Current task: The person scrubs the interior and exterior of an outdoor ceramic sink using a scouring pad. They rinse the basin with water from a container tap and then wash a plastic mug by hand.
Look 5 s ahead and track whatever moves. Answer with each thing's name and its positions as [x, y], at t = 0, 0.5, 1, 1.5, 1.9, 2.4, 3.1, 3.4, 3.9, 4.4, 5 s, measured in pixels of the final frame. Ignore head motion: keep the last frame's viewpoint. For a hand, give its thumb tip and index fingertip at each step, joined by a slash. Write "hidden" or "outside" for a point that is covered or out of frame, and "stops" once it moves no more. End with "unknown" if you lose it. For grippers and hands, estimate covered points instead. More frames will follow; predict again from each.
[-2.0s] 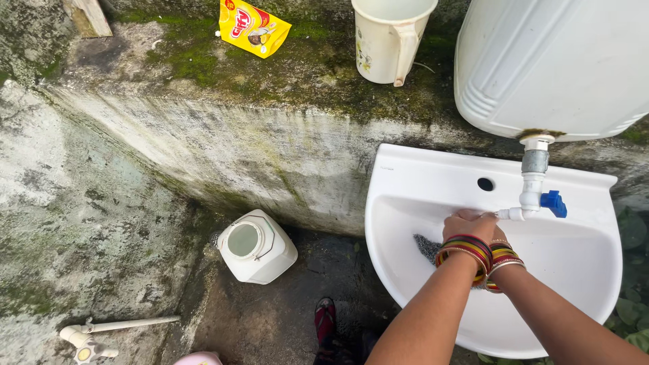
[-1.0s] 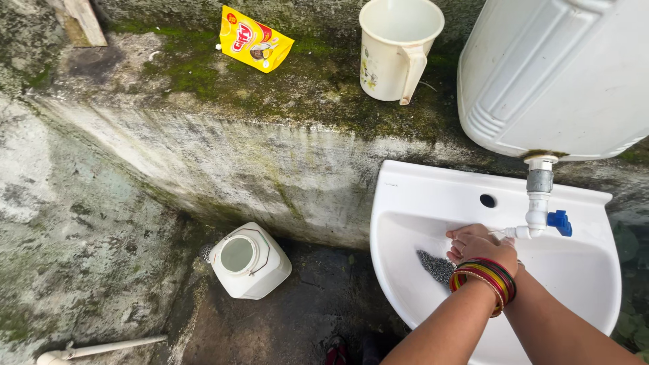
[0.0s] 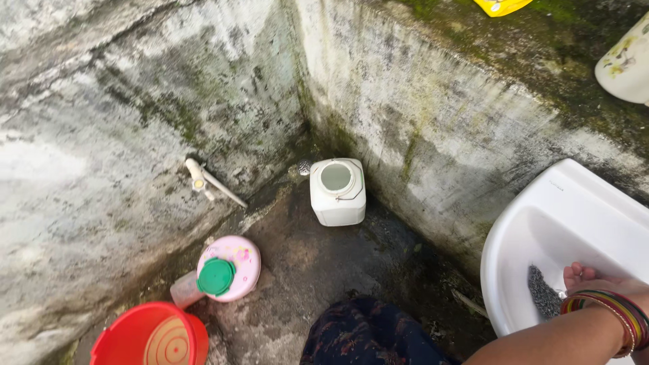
red plastic bucket: [151, 340] [151, 340] [151, 340] [151, 340] [151, 340] outside [365, 304] [395, 281] [419, 271] stops
left hand: [565, 264]/[523, 261] [620, 261]/[575, 256] [535, 252]/[515, 217] [347, 291]/[326, 265] outside/[258, 359] outside outside/[366, 363] outside/[364, 345] [360, 347]/[365, 337] [500, 277]/[503, 275] [543, 278]/[542, 266]
right hand: [590, 275]/[579, 271] [587, 244]/[575, 245] [573, 222]/[577, 231] [380, 254]/[383, 233] outside/[259, 357] outside outside/[392, 357] [392, 326]/[399, 311] outside [484, 319]/[497, 298] [523, 305]/[534, 276]

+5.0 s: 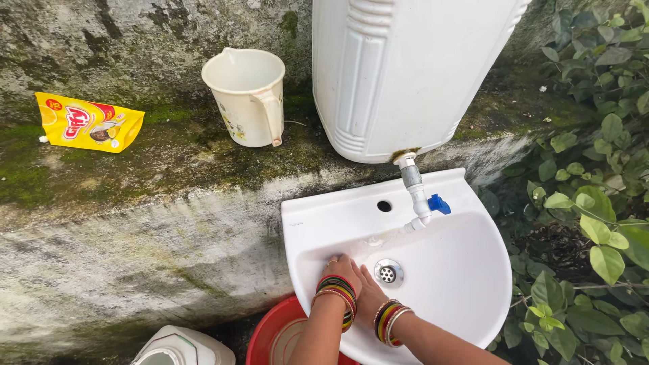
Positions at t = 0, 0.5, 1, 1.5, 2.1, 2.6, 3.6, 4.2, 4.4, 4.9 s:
steel wool scouring pad: [407, 266] [407, 266] [407, 266] [407, 266] [389, 262] [375, 267] [380, 292] stops
left hand: [350, 273]/[345, 261] [351, 269]/[347, 256] [354, 274]/[349, 264] [371, 279]/[355, 261] [364, 317]/[365, 308] [359, 289]/[351, 285] [354, 240]/[364, 247] [371, 246]/[376, 249] [394, 268]/[397, 271] [403, 287]/[406, 292]
right hand: [363, 295]/[349, 269] [391, 290]/[359, 268] [379, 295]/[358, 267] [374, 306]/[355, 265] [391, 265]/[390, 249] [381, 245]/[371, 249] [385, 237]/[382, 238] [383, 267]/[367, 262] [385, 255]/[374, 270] [384, 243]/[381, 262]

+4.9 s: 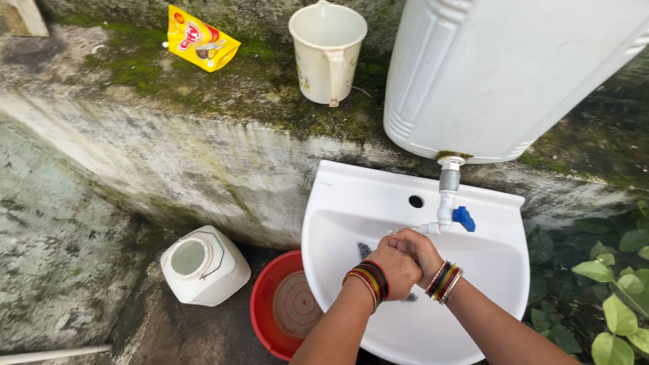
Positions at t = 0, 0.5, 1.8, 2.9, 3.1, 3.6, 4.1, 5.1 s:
steel wool scouring pad: [366, 253] [366, 253] [366, 253] [366, 253] [366, 253] [366, 253] [387, 260] [369, 170]
left hand: [398, 278]/[399, 284] [370, 274]/[373, 257] [355, 274]/[355, 256] [358, 289]/[354, 271] [357, 288]/[352, 272] [355, 287]/[351, 268] [355, 287]/[351, 280] [347, 254]/[335, 224]
right hand: [395, 233]/[385, 248] [384, 251]/[381, 249] [354, 286]/[358, 255] [362, 290]/[363, 261] [361, 292]/[362, 262] [362, 290]/[358, 266] [392, 295]/[390, 265] [354, 218]/[350, 195]

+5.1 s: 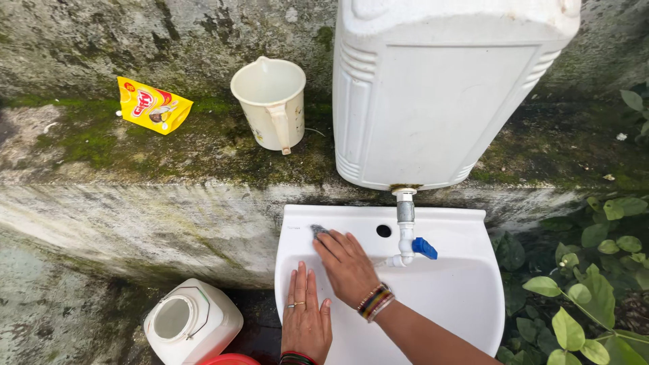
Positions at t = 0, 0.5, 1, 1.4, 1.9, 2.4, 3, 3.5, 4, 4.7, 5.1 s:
steel wool scouring pad: [318, 231] [399, 236] [377, 281] [326, 268] [408, 314] [425, 291] [430, 279] [334, 280] [414, 228] [401, 217] [466, 217]
left hand: [325, 300]/[309, 270] [333, 309]/[326, 278] [297, 272]/[298, 252] [293, 252]/[304, 247] [327, 269]/[330, 277] [324, 271]/[323, 279] [336, 292]/[333, 287] [319, 273]/[316, 274] [353, 258]/[355, 230] [356, 264]/[358, 228] [351, 253]/[354, 229]
right hand: [327, 261]/[319, 239] [404, 266]/[399, 256] [372, 274]/[378, 267] [307, 286]/[320, 271] [390, 346]/[399, 313] [420, 323]/[422, 291] [411, 318]/[420, 285] [336, 309]/[328, 276] [409, 259]/[411, 239] [401, 246]/[405, 223] [441, 234]/[455, 220]

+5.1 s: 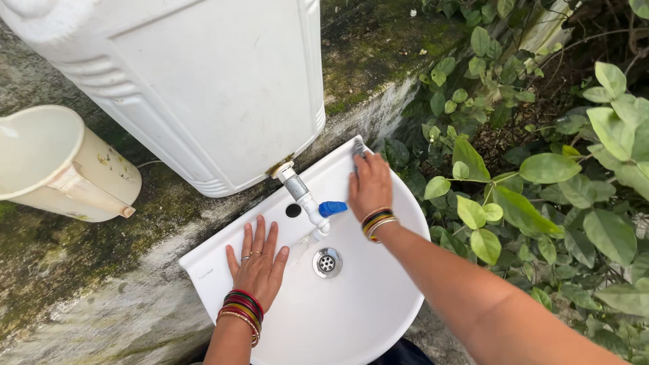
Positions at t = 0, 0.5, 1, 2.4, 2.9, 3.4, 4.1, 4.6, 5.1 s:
steel wool scouring pad: [359, 150] [288, 219] [247, 222] [230, 246] [276, 270] [260, 300] [235, 303] [258, 265] [212, 332]
left hand: [283, 250]/[272, 224] [226, 252]/[229, 249] [208, 249]/[206, 264] [206, 241]/[201, 258] [207, 238]/[203, 261] [216, 244]/[200, 261] [220, 246]/[194, 263] [203, 237]/[197, 261] [207, 237]/[195, 262]
right hand: [348, 179]/[351, 160] [288, 235]/[282, 212] [259, 257]/[249, 231] [248, 281]/[232, 257] [238, 308]/[248, 292] [273, 319]/[257, 292] [238, 306]/[238, 296] [230, 283]/[214, 266] [242, 331]/[225, 332]

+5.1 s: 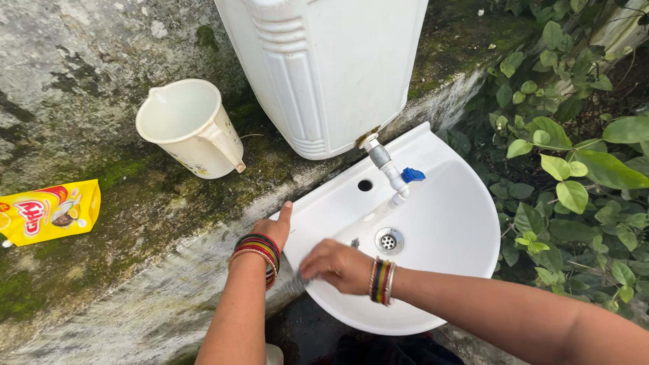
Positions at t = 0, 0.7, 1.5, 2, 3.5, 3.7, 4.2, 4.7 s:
steel wool scouring pad: [296, 283] [335, 256] [350, 251] [306, 278] hidden [396, 280] [398, 255] [400, 235]
left hand: [290, 203]/[272, 228] [309, 210]/[286, 235] [304, 213]/[280, 240] [313, 215]/[286, 239] [368, 245]/[350, 254] [357, 252]/[339, 265] [351, 247]/[336, 260] [345, 254]/[334, 264]
right hand: [321, 286]/[308, 284] [312, 263]/[324, 257] [336, 257]/[341, 250] [325, 301]/[312, 269] [332, 303]/[331, 278] [420, 299]/[397, 268] [337, 308]/[340, 287] [408, 263]/[401, 234]

